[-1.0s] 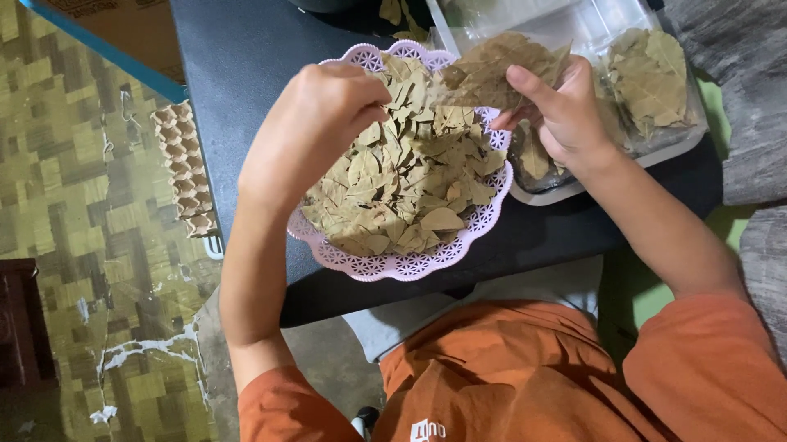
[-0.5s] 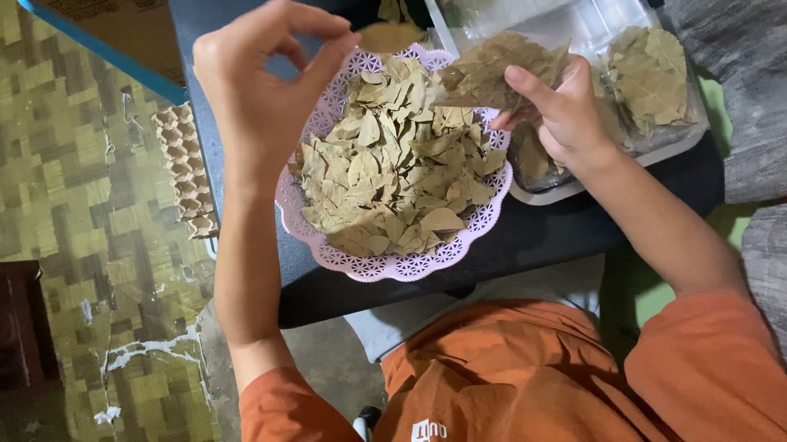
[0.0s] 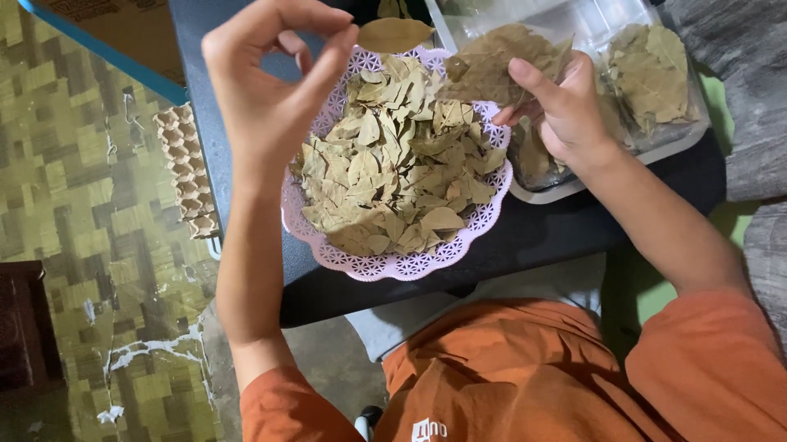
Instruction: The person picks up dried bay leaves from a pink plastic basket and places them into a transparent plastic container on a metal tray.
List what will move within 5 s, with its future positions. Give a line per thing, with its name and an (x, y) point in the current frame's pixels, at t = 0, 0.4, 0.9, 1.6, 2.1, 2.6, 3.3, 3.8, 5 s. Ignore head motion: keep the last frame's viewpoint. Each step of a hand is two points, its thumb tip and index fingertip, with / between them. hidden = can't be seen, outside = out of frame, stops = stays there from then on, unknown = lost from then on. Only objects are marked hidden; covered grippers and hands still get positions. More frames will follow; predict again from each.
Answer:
clear plastic bag of bay leaves: (502, 69) (505, 67) (496, 75) (489, 89) (489, 90) (494, 76) (496, 72) (497, 73) (491, 82)
oval brownish bay leaf: (393, 34) (395, 30) (436, 50) (464, 71) hidden hidden hidden hidden hidden
left hand: (346, 26)/(348, 23) (345, 22)/(342, 21) (402, 44)/(388, 58) (438, 70)/(423, 74) (444, 75)/(421, 48) (389, 49)/(389, 59) (378, 189)/(386, 172) (386, 185)/(390, 181) (393, 54)/(395, 42)
right hand: (510, 65)/(515, 78) (512, 63)/(517, 74) (507, 76)/(503, 84) (501, 90)/(495, 92) (501, 88)/(495, 92) (503, 77)/(505, 84) (503, 73)/(512, 91) (505, 73)/(510, 84) (500, 82)/(512, 96)

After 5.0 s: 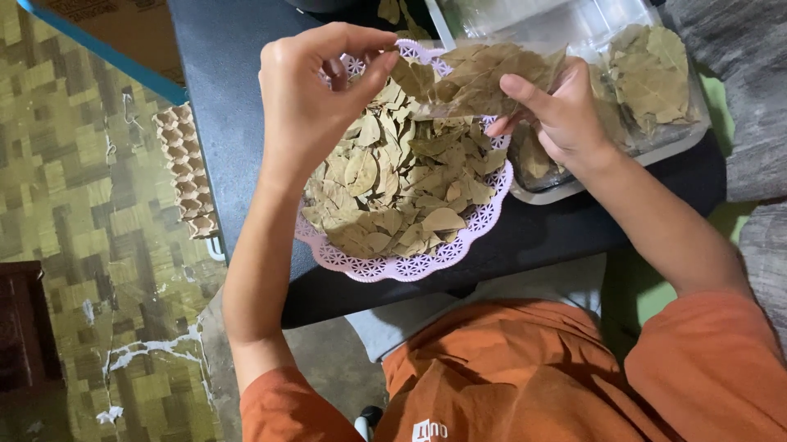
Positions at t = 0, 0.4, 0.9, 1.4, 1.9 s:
olive-green dried bay leaf: (414, 79) (427, 84) (440, 90) hidden hidden
left hand: (393, 53)/(396, 41) (411, 67)/(409, 51) (425, 64)/(414, 37) (421, 94)/(421, 94) (420, 72)/(416, 81)
right hand: (500, 82)/(513, 95) (500, 84)/(504, 93) (501, 85)/(498, 85) (500, 82)/(499, 87) (502, 80)/(509, 89)

